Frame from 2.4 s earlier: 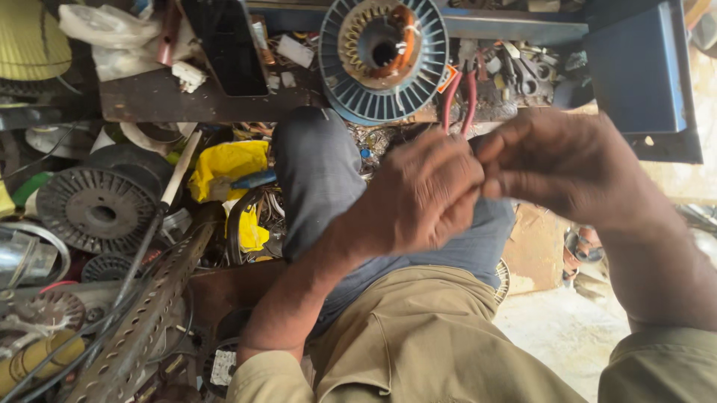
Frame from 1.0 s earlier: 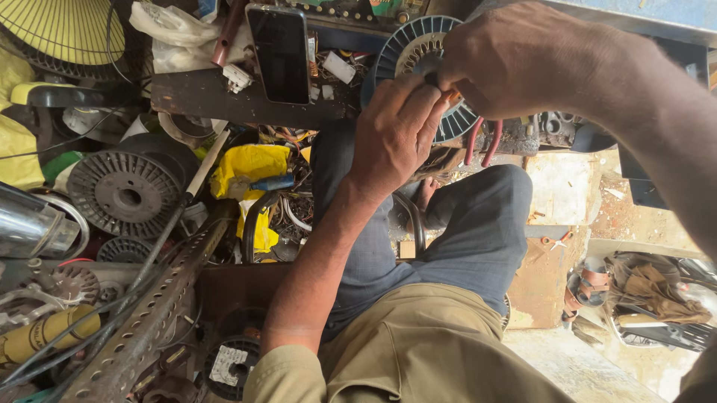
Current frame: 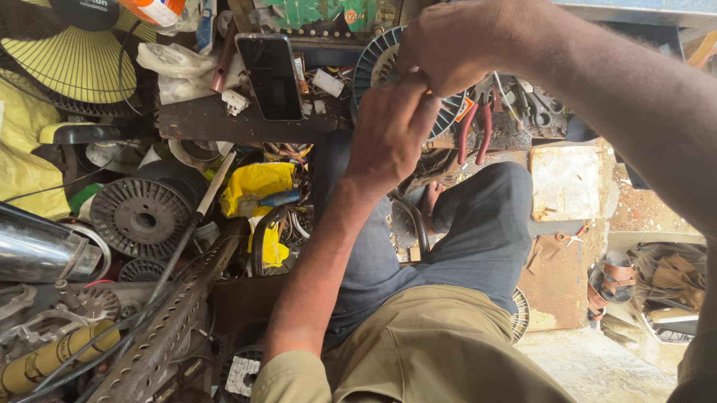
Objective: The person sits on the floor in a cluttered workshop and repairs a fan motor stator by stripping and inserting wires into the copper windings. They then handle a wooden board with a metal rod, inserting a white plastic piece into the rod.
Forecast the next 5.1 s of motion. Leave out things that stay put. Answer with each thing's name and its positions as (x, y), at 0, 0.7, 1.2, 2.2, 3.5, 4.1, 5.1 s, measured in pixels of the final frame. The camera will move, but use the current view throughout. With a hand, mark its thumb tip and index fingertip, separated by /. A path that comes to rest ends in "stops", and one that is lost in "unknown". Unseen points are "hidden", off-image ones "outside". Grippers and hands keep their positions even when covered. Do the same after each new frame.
fan motor stator with copper windings: (398, 67) (406, 73) (402, 75) (408, 71) (411, 89) stops
left hand: (436, 106)/(430, 84) (416, 102)/(412, 92) (416, 103)/(411, 94) (432, 112)/(440, 98) (405, 104)/(399, 104) (406, 100)/(405, 76) (410, 111)/(406, 98)
right hand: (435, 89)/(421, 83) (430, 54)/(421, 60) (424, 68)/(418, 62) (454, 84)/(432, 87) (410, 118)/(414, 106) (419, 109)/(421, 104) (424, 106)/(424, 103)

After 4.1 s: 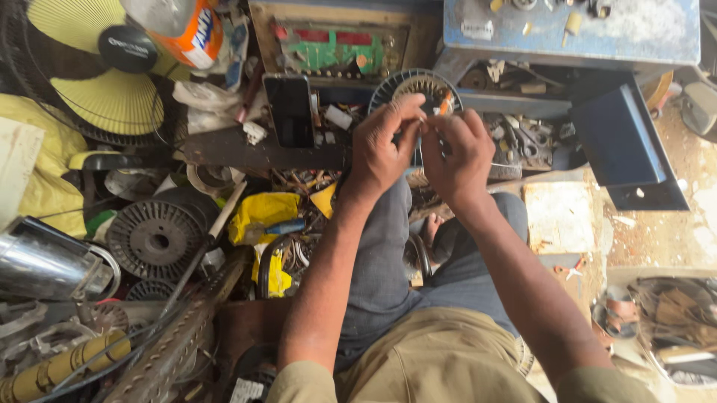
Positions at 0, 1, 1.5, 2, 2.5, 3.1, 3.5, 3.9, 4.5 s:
left hand: (417, 120)/(418, 97) (421, 129)/(418, 117) (417, 109)/(416, 105) (428, 131)/(425, 127) (424, 128)/(426, 116) (431, 119)/(429, 90) (424, 122)/(425, 104) (420, 120)/(418, 111) (409, 122)/(414, 104)
right hand: (428, 128)/(431, 123) (432, 128)/(431, 127) (438, 139)/(431, 135) (442, 130)/(436, 125) (436, 129)/(439, 124) (442, 126)/(443, 129) (447, 126)/(448, 120) (435, 128)/(435, 130) (435, 141)/(438, 143)

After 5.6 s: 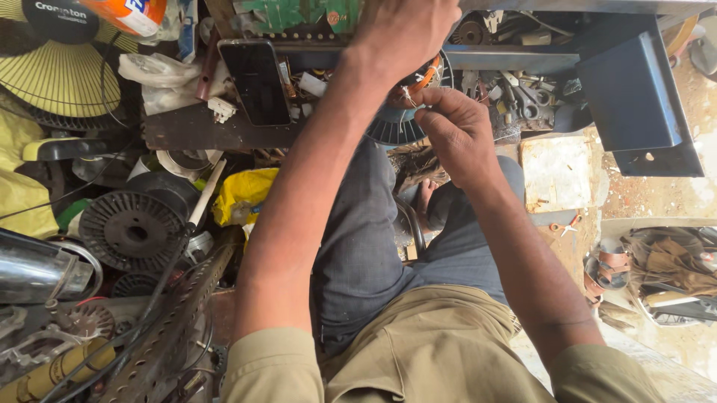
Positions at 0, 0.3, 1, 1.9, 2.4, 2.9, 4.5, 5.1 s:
fan motor stator with copper windings: (414, 76) (414, 76) (414, 76) (414, 76) (414, 76) (414, 76) (407, 60) (393, 37)
thin white lead wire: (401, 121) (407, 124) (409, 99) (507, 126) (506, 127) (508, 130) hidden (602, 4)
left hand: outside/(444, 2) (430, 28)/(432, 22) (399, 104)/(398, 96) (407, 91)/(411, 92) (407, 98)/(411, 97) (405, 106)/(408, 103) (421, 88)/(405, 68) (391, 75)/(383, 63)
right hand: (421, 114)/(410, 102) (427, 110)/(418, 103) (428, 113)/(424, 114) (413, 110)/(410, 106) (415, 111)/(413, 103) (424, 118)/(421, 115) unknown

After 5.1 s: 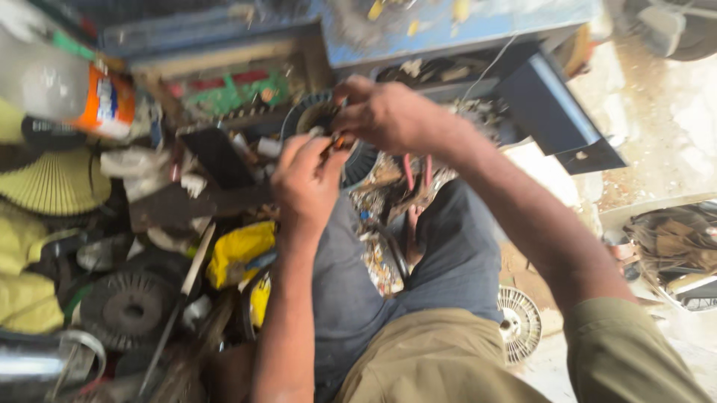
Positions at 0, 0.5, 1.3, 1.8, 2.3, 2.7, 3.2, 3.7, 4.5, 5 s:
fan motor stator with copper windings: (327, 121) (343, 113) (413, 321) (426, 356) (441, 353) (443, 335) (460, 323) (474, 317) (479, 358) (462, 366)
left hand: (336, 148)/(326, 140) outside (413, 306)/(410, 284) (410, 330)/(409, 310) (412, 339)/(410, 328) (417, 319)/(416, 309) (436, 303)/(435, 300) (453, 296)/(450, 295) (449, 344)/(447, 339) (457, 393)/(451, 387)
right hand: (350, 139)/(338, 129) (366, 131)/(361, 114) (449, 304)/(449, 291) (450, 333)/(448, 320) (429, 329)/(424, 299) (435, 314)/(424, 289) (455, 306)/(435, 284) (464, 299)/(448, 285) (464, 357)/(446, 310) (450, 350)/(431, 331)

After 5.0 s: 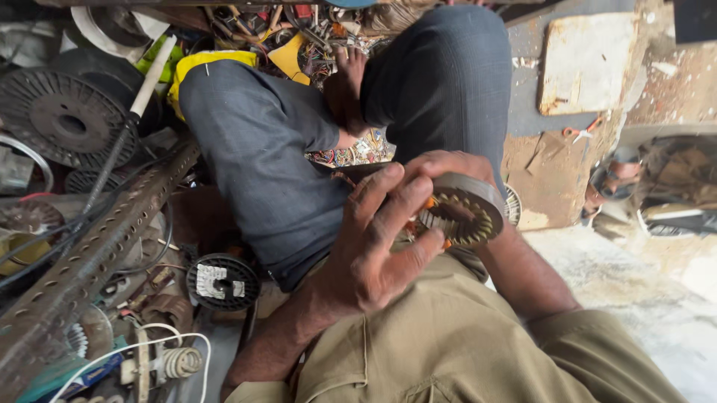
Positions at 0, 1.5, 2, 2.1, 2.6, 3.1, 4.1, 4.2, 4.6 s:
fan motor stator with copper windings: (460, 212) (463, 198) (452, 180) (444, 181) (422, 172) (392, 173) (455, 181) (464, 183) (466, 192)
left hand: (439, 244)/(437, 235) (440, 222)/(441, 211) (421, 172)/(422, 149) (417, 165)/(417, 149) (404, 167)/(403, 162) (368, 168)/(388, 145) (422, 178)/(419, 168) (425, 180)/(421, 175) (420, 184)/(422, 175)
right hand: (443, 199)/(426, 173) (451, 194)/(432, 186) (444, 178)/(427, 165) (440, 179)/(422, 169) (435, 164)/(415, 153) (416, 166)/(403, 173) (442, 169)/(429, 138) (446, 168)/(428, 141) (466, 190)/(431, 150)

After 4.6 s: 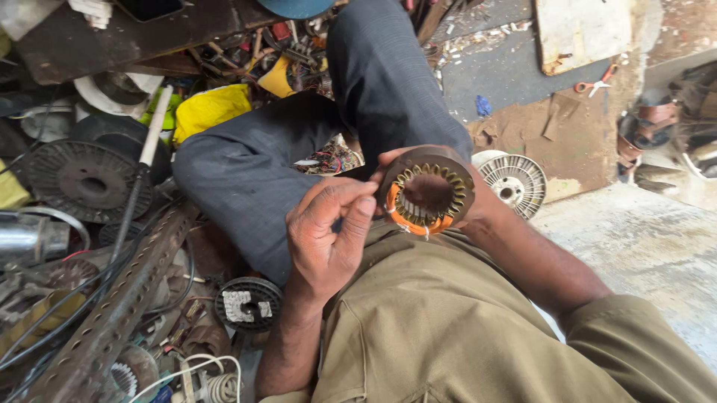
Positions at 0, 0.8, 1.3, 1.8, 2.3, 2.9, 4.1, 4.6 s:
fan motor stator with copper windings: (427, 191) (426, 181) (425, 172) (430, 183) (438, 215) (447, 187) (425, 137) (420, 131)
left hand: (370, 196)/(372, 187) (374, 191)/(368, 178) (405, 211)/(387, 196) (381, 250)/(370, 209) (426, 248)/(422, 244) (422, 214)/(420, 211) (405, 134)/(405, 113) (403, 132)/(402, 108)
right hand: (424, 190)/(387, 158) (406, 172)/(384, 153) (411, 155)/(397, 130) (424, 194)/(403, 146) (439, 218)/(406, 180) (455, 186)/(414, 137) (425, 130)/(417, 103) (425, 120)/(415, 101)

